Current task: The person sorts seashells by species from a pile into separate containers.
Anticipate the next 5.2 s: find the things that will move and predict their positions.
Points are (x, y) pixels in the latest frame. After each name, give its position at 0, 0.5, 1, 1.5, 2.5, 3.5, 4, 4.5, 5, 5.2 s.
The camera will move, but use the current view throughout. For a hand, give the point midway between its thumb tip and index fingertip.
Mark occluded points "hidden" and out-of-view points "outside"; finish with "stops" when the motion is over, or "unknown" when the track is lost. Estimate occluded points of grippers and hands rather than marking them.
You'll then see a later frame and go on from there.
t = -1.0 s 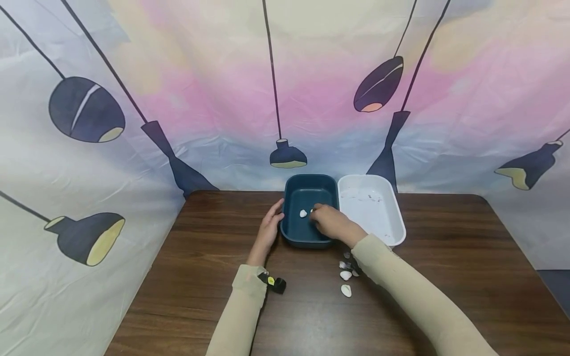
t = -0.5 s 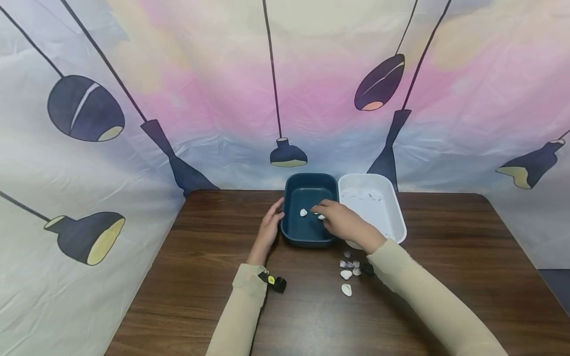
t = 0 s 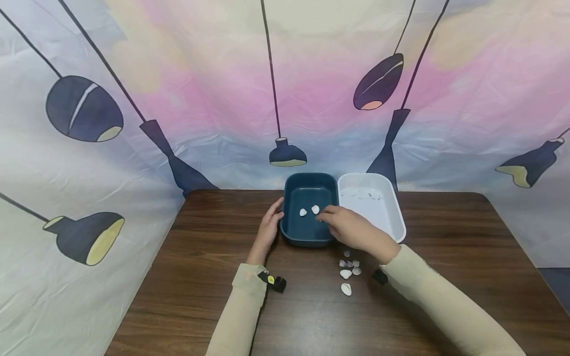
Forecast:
rounded white seashell: (346, 274) (346, 274) (346, 274) (346, 274) (344, 275) hidden hidden hidden hidden (331, 251)
right hand: (315, 224) (321, 234) (327, 245) (333, 267) (335, 280) (331, 276) (327, 273) (325, 272) (323, 258) (322, 253)

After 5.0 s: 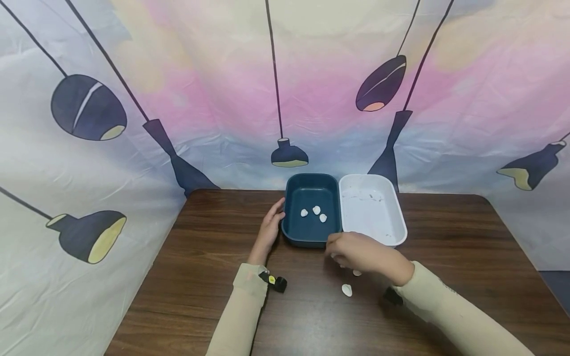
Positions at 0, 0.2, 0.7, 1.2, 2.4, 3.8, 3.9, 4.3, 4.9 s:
rounded white seashell: hidden (332, 251) (330, 242) (329, 236) (320, 229) stops
right hand: (324, 259) (323, 254) (321, 245) (319, 240) (310, 232) (319, 224) (320, 225) (324, 232) (326, 241)

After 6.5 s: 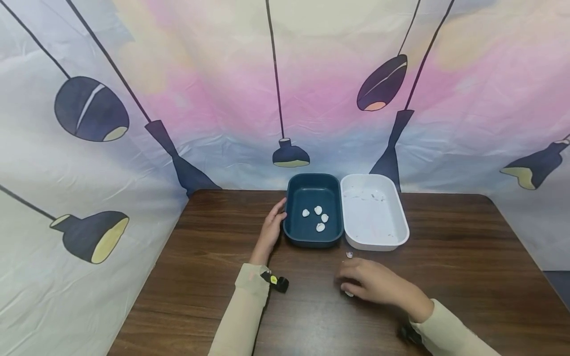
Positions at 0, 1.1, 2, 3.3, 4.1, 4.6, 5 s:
oval white seashell: (349, 293) (349, 292) (338, 284) hidden (315, 227) (310, 222) (309, 221)
right hand: (333, 285) (339, 297) (328, 289) (311, 253) (304, 233) (299, 227) (298, 227)

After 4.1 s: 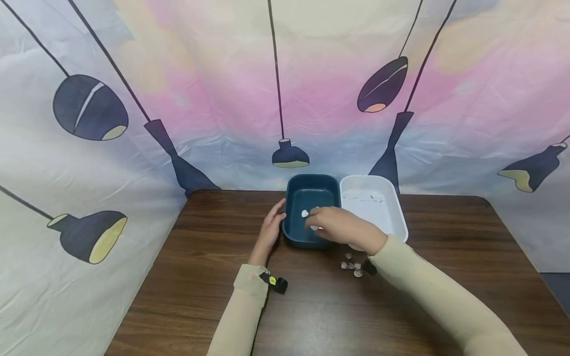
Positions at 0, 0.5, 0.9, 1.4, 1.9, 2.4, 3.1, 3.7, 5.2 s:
right hand: (303, 233) (298, 228) (297, 228) (297, 229) (302, 225) (318, 221) (329, 233) (331, 252) (335, 271)

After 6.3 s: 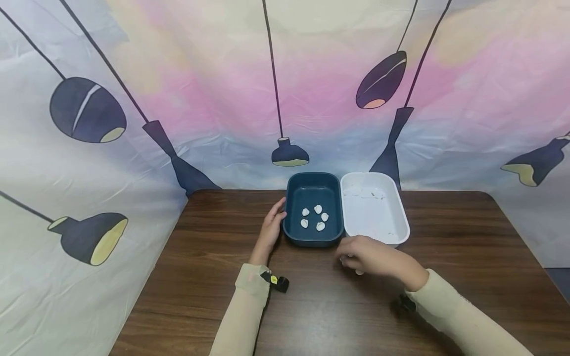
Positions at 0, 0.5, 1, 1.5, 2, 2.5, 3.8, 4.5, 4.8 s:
right hand: (334, 261) (339, 244) (346, 227) (348, 218) (347, 211) (346, 215) (345, 228) (341, 250) (343, 261)

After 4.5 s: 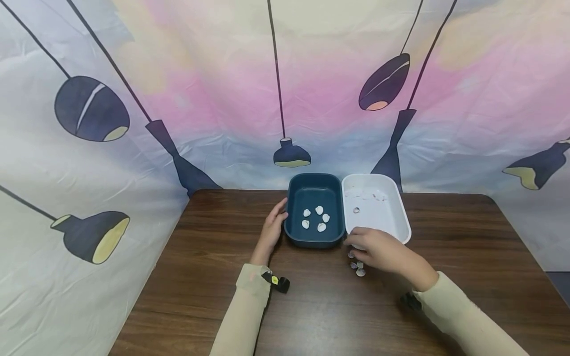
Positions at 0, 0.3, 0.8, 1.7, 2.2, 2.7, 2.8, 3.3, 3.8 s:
small pale round seashell: (361, 272) (361, 272) hidden hidden hidden hidden hidden (371, 244) (373, 233)
right hand: (342, 251) (345, 262) (346, 271) (348, 280) (347, 275) (350, 261) (350, 259) (353, 249) (355, 237)

